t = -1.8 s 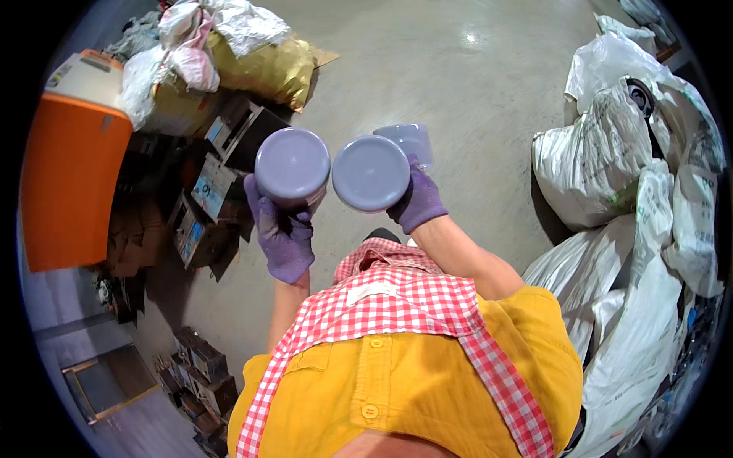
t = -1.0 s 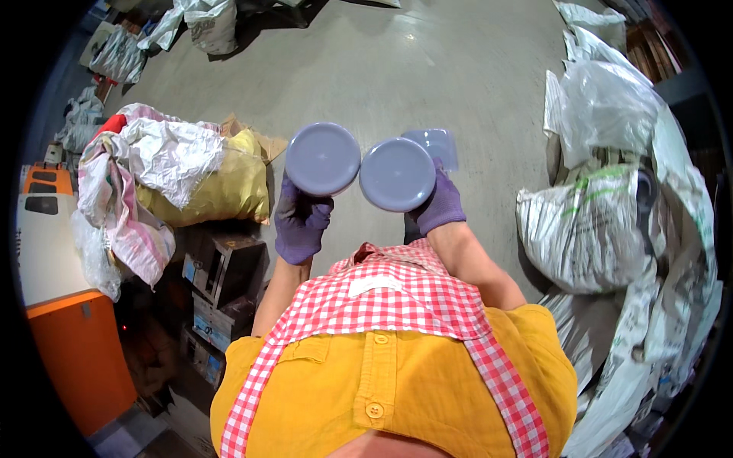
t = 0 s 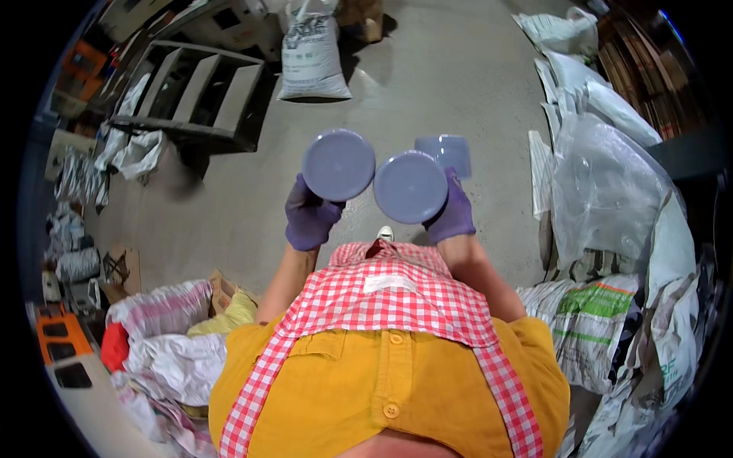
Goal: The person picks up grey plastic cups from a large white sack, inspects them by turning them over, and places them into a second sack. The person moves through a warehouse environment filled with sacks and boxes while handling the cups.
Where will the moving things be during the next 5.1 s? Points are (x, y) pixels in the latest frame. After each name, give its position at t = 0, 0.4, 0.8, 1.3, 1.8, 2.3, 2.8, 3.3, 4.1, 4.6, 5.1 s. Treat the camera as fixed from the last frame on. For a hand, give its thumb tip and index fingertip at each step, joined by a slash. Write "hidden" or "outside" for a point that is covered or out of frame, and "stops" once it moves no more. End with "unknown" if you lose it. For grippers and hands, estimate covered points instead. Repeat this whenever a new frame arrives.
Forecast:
grey plastic cup: (338, 166) (341, 88) (338, 49) (336, 35) (342, 31) (345, 34) (357, 27) (357, 28) (360, 25) stops
grey plastic cup: (410, 187) (404, 117) (394, 73) (394, 63) (397, 58) (418, 59) (418, 78) (417, 81) stops
grey plastic cup: (444, 155) (435, 90) (421, 45) (413, 36) (413, 27) (418, 20) (414, 35) (413, 37) (418, 40) stops
left hand: (339, 190)/(330, 175) (345, 105)/(333, 91) (348, 66)/(329, 51) (342, 52)/(326, 37) (343, 48)/(329, 34) (344, 46)/(333, 37) (356, 39)/(347, 31) (355, 38)/(348, 32) (360, 39)/(351, 23) stops
right hand: (448, 167)/(427, 163) (440, 97)/(420, 100) (427, 52)/(410, 57) (417, 44)/(403, 46) (427, 36)/(404, 41) (449, 23)/(421, 37) (448, 45)/(424, 44) (451, 47)/(421, 48) (453, 53)/(431, 51) (452, 48)/(432, 51) (451, 50)/(428, 56)

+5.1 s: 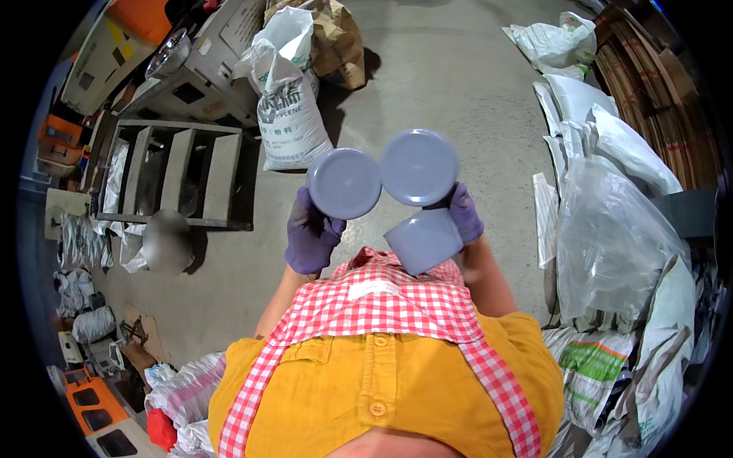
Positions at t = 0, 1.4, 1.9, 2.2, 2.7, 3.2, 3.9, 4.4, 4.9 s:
grey plastic cup: (344, 183) (358, 183) (342, 203) (352, 198) (360, 204) (360, 210) (364, 198) (355, 195) (359, 202)
grey plastic cup: (424, 240) (412, 227) (612, 173) (621, 201) (436, 193) (433, 195) (449, 207) (444, 239) (445, 245)
grey plastic cup: (419, 167) (402, 178) (584, 186) (657, 198) (442, 159) (438, 157) (448, 149) (429, 174) (424, 185)
left hand: (342, 213)/(329, 189) (361, 200)/(361, 190) (333, 212)/(330, 198) (344, 209)/(342, 196) (347, 211)/(348, 200) (352, 222)/(353, 216) (341, 209)/(348, 196) (327, 205)/(342, 197) (346, 216)/(347, 207)
right hand: (460, 190)/(430, 188) (417, 193)/(414, 191) (601, 151)/(604, 149) (637, 219)/(632, 198) (462, 169)/(441, 165) (464, 173)/(438, 168) (478, 169)/(452, 172) (468, 179)/(441, 185) (463, 184)/(439, 192)

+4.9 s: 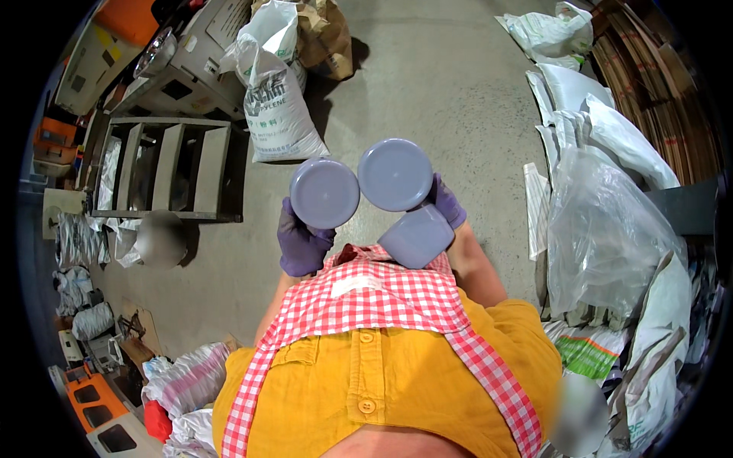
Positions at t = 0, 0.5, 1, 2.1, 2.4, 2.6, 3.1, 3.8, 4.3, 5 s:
grey plastic cup: (324, 194) (326, 193) (329, 188) (213, 287) (190, 327) (184, 333) (155, 330) (124, 336) (115, 314) (96, 277)
grey plastic cup: (417, 236) (421, 235) (421, 230) (287, 259) (239, 296) (212, 299) (150, 285) (135, 294) (117, 299) (95, 264)
grey plastic cup: (395, 175) (401, 175) (400, 166) (252, 232) (207, 275) (186, 287) (137, 272) (128, 277) (111, 284) (90, 252)
left hand: (311, 208)/(313, 199) (332, 217)/(314, 191) (297, 203)/(316, 193) (219, 307)/(216, 299) (194, 348)/(194, 335) (192, 343)/(188, 341) (158, 339)/(160, 337) (125, 340)/(126, 337) (115, 315)/(117, 312) (96, 279)/(96, 278)
right hand: (435, 174)/(411, 182) (435, 171)/(410, 176) (435, 170)/(412, 178) (264, 216)/(265, 230) (213, 269)/(223, 273) (183, 273)/(193, 282) (138, 263)/(141, 277) (126, 277)/(132, 279) (111, 287)/(116, 290) (91, 259)/(95, 256)

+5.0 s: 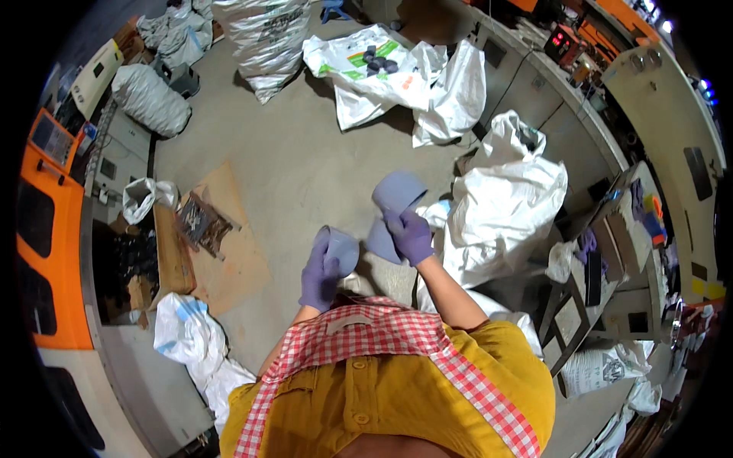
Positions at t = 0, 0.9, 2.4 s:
grey plastic cup: (338, 251) (294, 131) (224, 30)
grey plastic cup: (384, 239) (311, 151) (246, 26)
left hand: (336, 259)/(326, 239) (309, 144)/(309, 146) (235, 35)/(228, 34)
right hand: (388, 216)/(397, 222) (360, 86)/(360, 84) (237, 31)/(236, 29)

